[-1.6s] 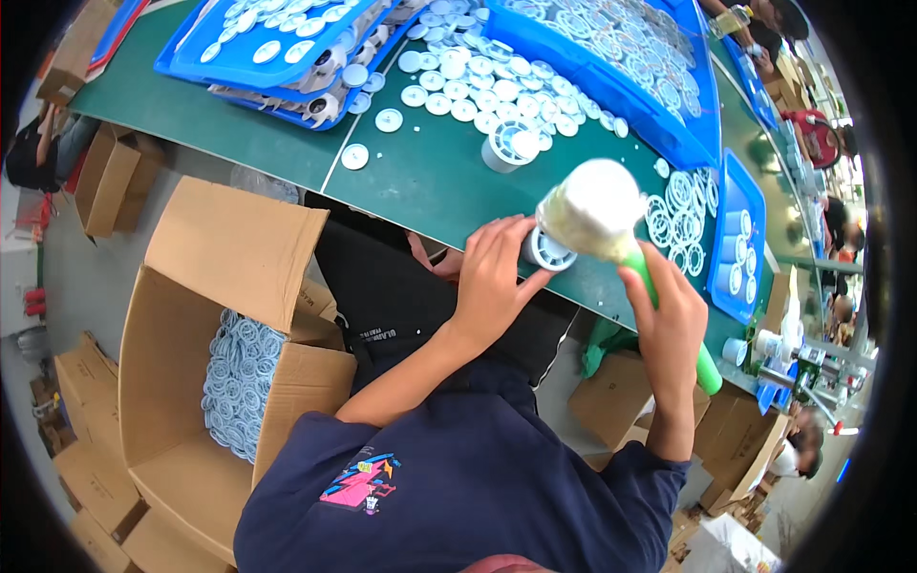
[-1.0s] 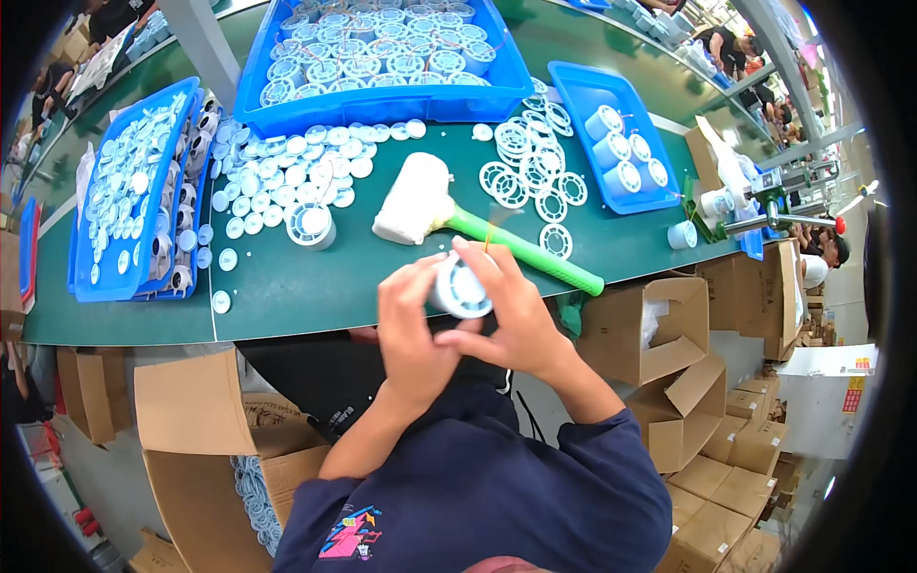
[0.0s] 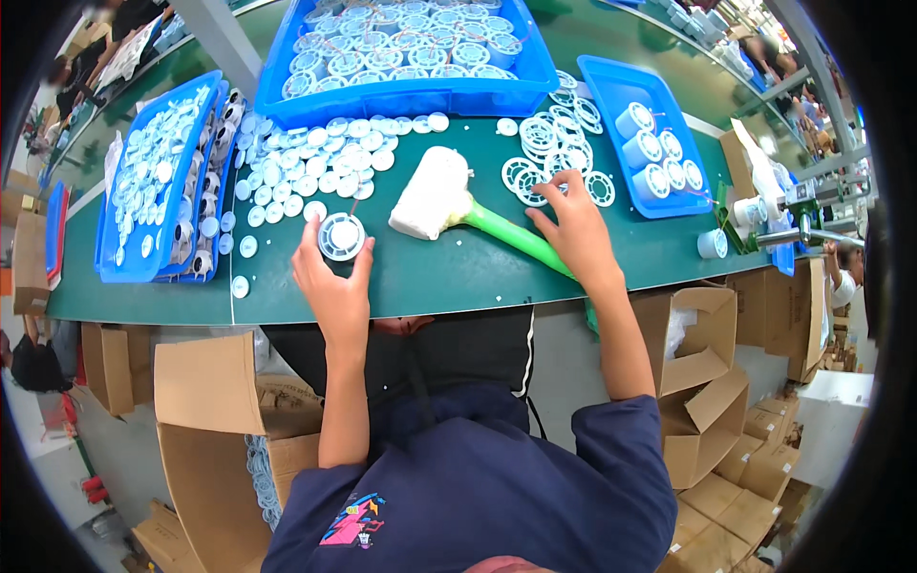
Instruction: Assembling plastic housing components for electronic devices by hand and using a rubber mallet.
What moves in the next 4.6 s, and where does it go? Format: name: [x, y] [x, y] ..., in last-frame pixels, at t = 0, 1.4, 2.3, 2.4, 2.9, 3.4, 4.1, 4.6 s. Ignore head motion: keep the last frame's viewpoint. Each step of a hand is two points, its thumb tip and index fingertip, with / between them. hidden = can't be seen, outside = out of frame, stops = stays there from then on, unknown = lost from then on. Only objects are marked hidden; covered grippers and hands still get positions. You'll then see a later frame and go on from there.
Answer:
light blue cylindrical housing: [341, 238] [384, 267] [383, 269] [385, 270] [382, 270] [378, 274] stops
light blue slotted ring: [533, 186] [388, 253] [387, 262] [378, 267] [383, 260] [397, 256] [370, 270] [381, 276]
small white disc: [342, 233] [378, 265] [369, 267] [371, 267] [369, 265] [364, 268] [381, 270] [381, 276]
left hand: [368, 245]/[312, 219] [406, 287]/[362, 253] [411, 287]/[354, 246] [410, 288]/[354, 247] [409, 292]/[355, 246] [383, 282]/[360, 252] [406, 293]/[348, 248] [407, 299]/[351, 244]
right hand: [531, 215]/[537, 196] [392, 288]/[385, 251] [397, 282]/[401, 227] [391, 286]/[390, 227] [385, 282]/[391, 225] [398, 276]/[410, 216] [374, 295]/[365, 227] [387, 306]/[363, 244]

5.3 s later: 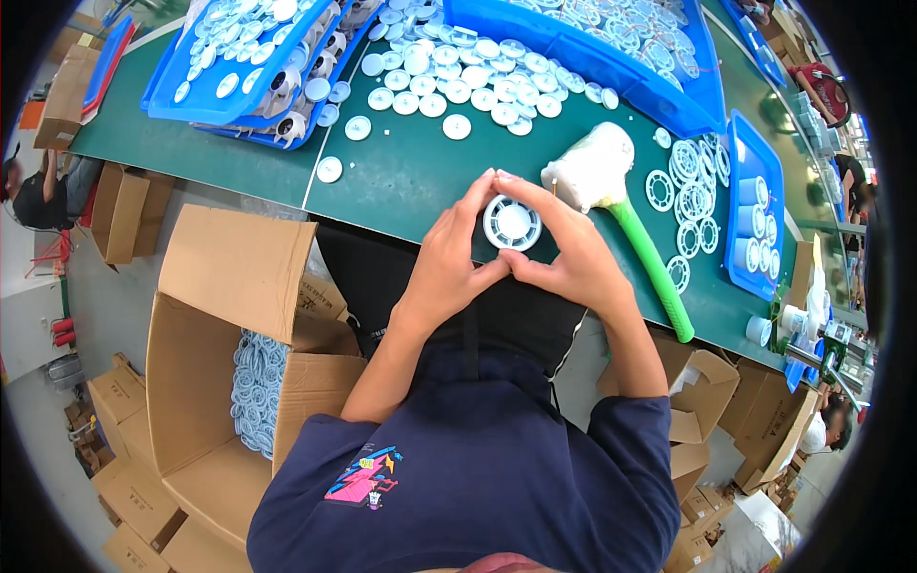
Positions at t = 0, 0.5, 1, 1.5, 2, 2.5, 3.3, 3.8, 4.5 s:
mallet with green handle and white wrapped head: [619, 205] [619, 205] [644, 194] [626, 240] [558, 329] [550, 182] [642, 245] [622, 231] [622, 231]
light blue cylindrical housing: [512, 223] [507, 222] [512, 220] [515, 218] [496, 220] [517, 218] [742, 207] [756, 180] [771, 186]
light blue slotted ring: [512, 222] [508, 221] [514, 220] [516, 217] [520, 217] [524, 217] [744, 207] [759, 179] [774, 186]
small white disc: [512, 222] [508, 221] [514, 220] [517, 215] [522, 215] [527, 215] [741, 205] hidden hidden
left hand: [508, 256]/[488, 172] [515, 267]/[484, 175] [518, 256]/[504, 191] [524, 244]/[499, 178] [515, 231]/[466, 163] [521, 247]/[463, 173] [720, 215]/[743, 181] [734, 230]/[752, 189] [378, 169]/[335, 135]
right hand: [505, 257]/[502, 182] [583, 230]/[608, 178] [640, 224]/[655, 201] [628, 258]/[630, 230] [574, 311]/[590, 266] [577, 222]/[594, 176] [572, 229]/[600, 219] [582, 230]/[605, 211] [597, 230]/[619, 218]

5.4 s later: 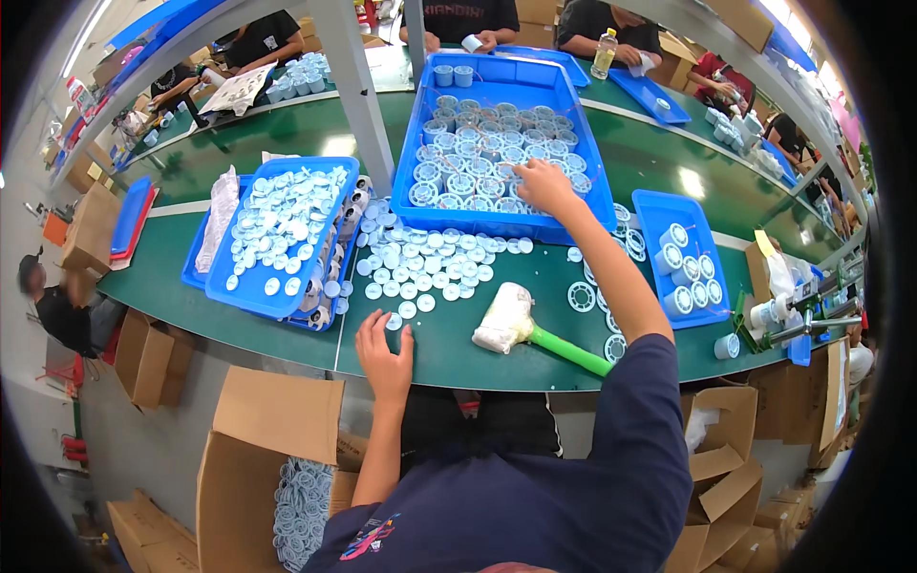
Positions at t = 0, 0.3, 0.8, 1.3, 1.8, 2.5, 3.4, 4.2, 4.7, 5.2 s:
light blue cylindrical housing with orange wire: hidden hidden [539, 196] [541, 299] stops
light blue cylindrical housing with orange wire: hidden hidden [514, 164] [522, 272] [514, 275] stops
light blue cylindrical housing with orange wire: hidden hidden [539, 155] [543, 211] [544, 270] stops
light blue cylindrical housing with orange wire: hidden hidden hidden hidden hidden [553, 186] [443, 360] [439, 367] [455, 381] [454, 381]
light blue cylindrical housing with orange wire: hidden hidden hidden hidden hidden [538, 161] [411, 333] stops
light blue cylindrical housing with orange wire: hidden hidden hidden hidden hidden [558, 154] [446, 327] stops
small white disc: hidden hidden hidden hidden hidden hidden hidden [448, 369] [477, 354] [477, 354]
left hand: [407, 331]/[388, 316] [408, 332]/[392, 320] [409, 336]/[394, 322] [509, 355]/[490, 318] [457, 349]/[446, 339] [501, 368]/[477, 333] [459, 376]/[423, 348] [449, 384]/[425, 353] [464, 398]/[442, 368] [466, 394]/[441, 368]
right hand: [520, 190]/[509, 172] [520, 190]/[505, 175] [555, 189]/[540, 167] [546, 288]/[530, 269] [572, 186]/[569, 168] [563, 175]/[561, 163] [466, 291]/[454, 286] [468, 362]/[468, 346] [611, 355]/[614, 342] [586, 337]/[608, 316]

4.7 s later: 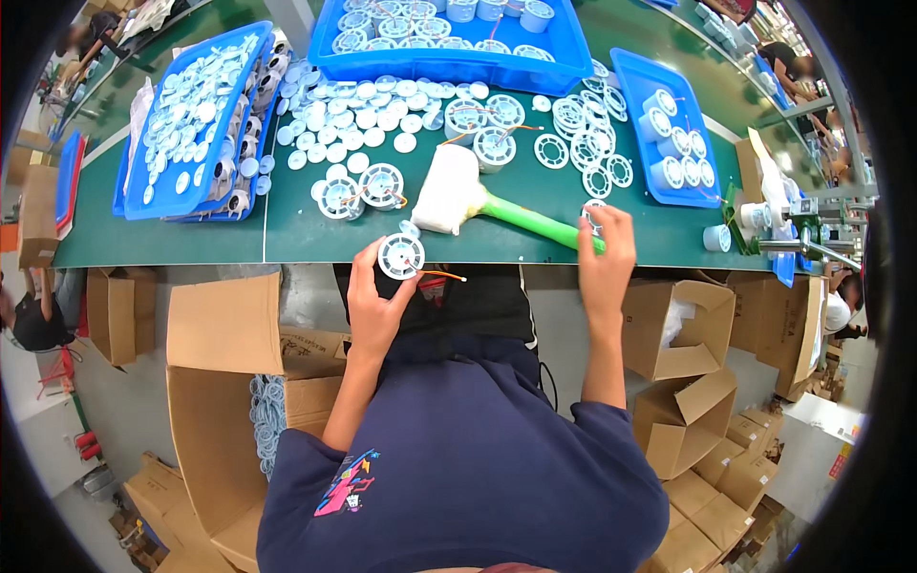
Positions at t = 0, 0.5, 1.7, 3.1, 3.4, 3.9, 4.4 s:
mallet with green handle and white wrapped head: [490, 205] [490, 205] [638, 229] stops
light blue cylindrical housing with orange wire: [400, 256] [399, 256] [426, 248] [441, 225] [441, 227] [440, 226] [455, 237]
small white disc: [410, 229] [410, 229] [410, 229] [445, 222] [436, 218] [443, 222] [449, 233]
light blue slotted ring: hidden [577, 186] [577, 186] [577, 184] [569, 185] [527, 228] [457, 238]
left hand: [413, 277]/[381, 242] [415, 271]/[381, 242] [440, 269]/[407, 231] [455, 243]/[436, 210] [447, 238]/[440, 209] [452, 249]/[437, 208] [457, 255]/[434, 214]
right hand: [586, 223]/[590, 208] [555, 200]/[581, 176] [624, 235]/[643, 214] [555, 207]/[565, 193] [571, 198]/[575, 200] [526, 240]/[544, 211] [450, 259]/[473, 215]

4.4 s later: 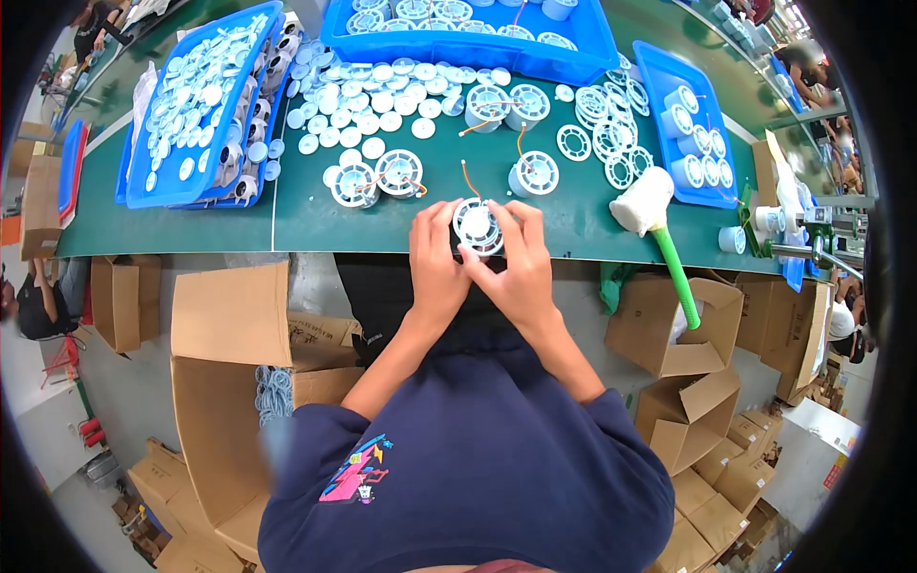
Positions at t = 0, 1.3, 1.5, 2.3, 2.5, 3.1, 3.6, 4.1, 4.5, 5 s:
mallet with green handle and white wrapped head: [658, 229] [658, 229] [657, 229] [575, 241] [592, 243] [549, 293] [559, 190] [617, 278] [579, 222] [577, 229]
light blue cylindrical housing with orange wire: [477, 226] [480, 222] [492, 226] [497, 233] [502, 232] [492, 228] [504, 229] [499, 229] [481, 227] [559, 202]
small white disc: [477, 225] [471, 222] [487, 224] [501, 231] [501, 231] [496, 233] [492, 234] [492, 230] [493, 226] [593, 205]
light blue slotted ring: [480, 228] [483, 220] [494, 224] [497, 233] [502, 232] [501, 219] [508, 229] [499, 229] [482, 227] [566, 204]
left hand: [478, 245]/[457, 202] [498, 243]/[457, 199] [506, 253]/[475, 201] [505, 260]/[486, 204] [506, 259]/[486, 199] [505, 255]/[457, 194] [513, 254]/[461, 193] [505, 256]/[462, 198] [494, 252]/[461, 207] [548, 228]/[531, 179]
right hand: [472, 249]/[498, 205] [504, 232]/[534, 190] [641, 237]/[660, 215] [567, 262]/[571, 246] [570, 258]/[578, 253] [540, 310]/[551, 253] [542, 226]/[568, 198] [598, 285]/[609, 257] [574, 236]/[586, 199] [546, 222]/[585, 182]

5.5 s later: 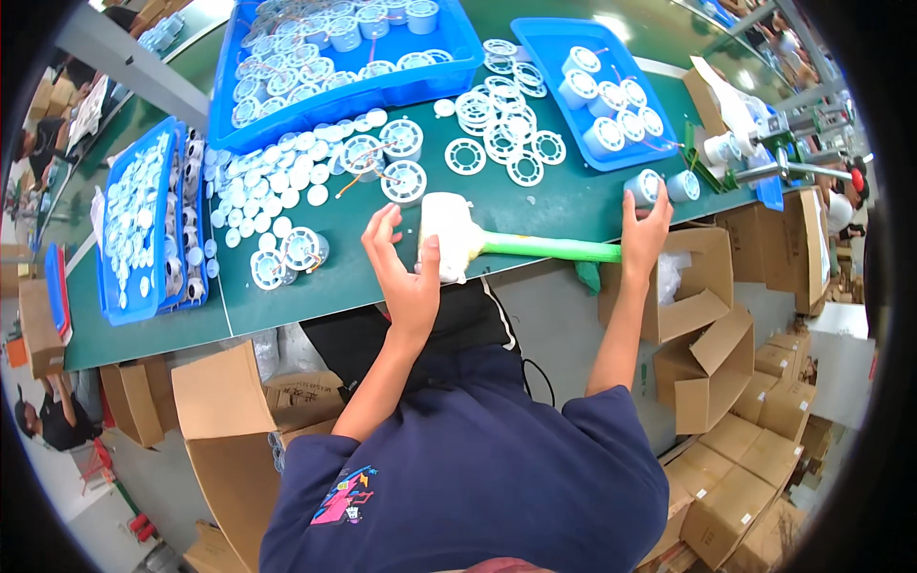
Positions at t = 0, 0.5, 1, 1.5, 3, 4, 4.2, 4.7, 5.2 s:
light blue cylindrical housing with orange wire: [404, 182] [406, 183] [393, 218] [397, 239] [401, 238] [394, 229] stops
light blue cylindrical housing with orange wire: [645, 188] [655, 174] [622, 138] [622, 138] hidden hidden hidden hidden hidden
light blue slotted ring: [652, 186] [663, 175] [626, 134] [626, 134] hidden hidden hidden hidden hidden
light blue slotted ring: [464, 156] [464, 156] [464, 156] [464, 156] [458, 159] [447, 155] [388, 237] [397, 226] [395, 230]
small white disc: [444, 107] [444, 107] [444, 107] [449, 101] [407, 239] [397, 229] stops
left hand: [434, 236]/[398, 206] [423, 198]/[386, 171] [417, 230]/[373, 200] [419, 261]/[387, 222] [427, 253]/[383, 216] [419, 245]/[371, 211] [419, 249]/[365, 207] stops
right hand: [630, 195]/[662, 181] [642, 171]/[666, 164] [604, 152]/[606, 138] [448, 117]/[449, 101] [451, 184]/[448, 167] [451, 184]/[448, 139] [412, 257]/[381, 212] [414, 249]/[383, 208] [496, 231]/[480, 188]

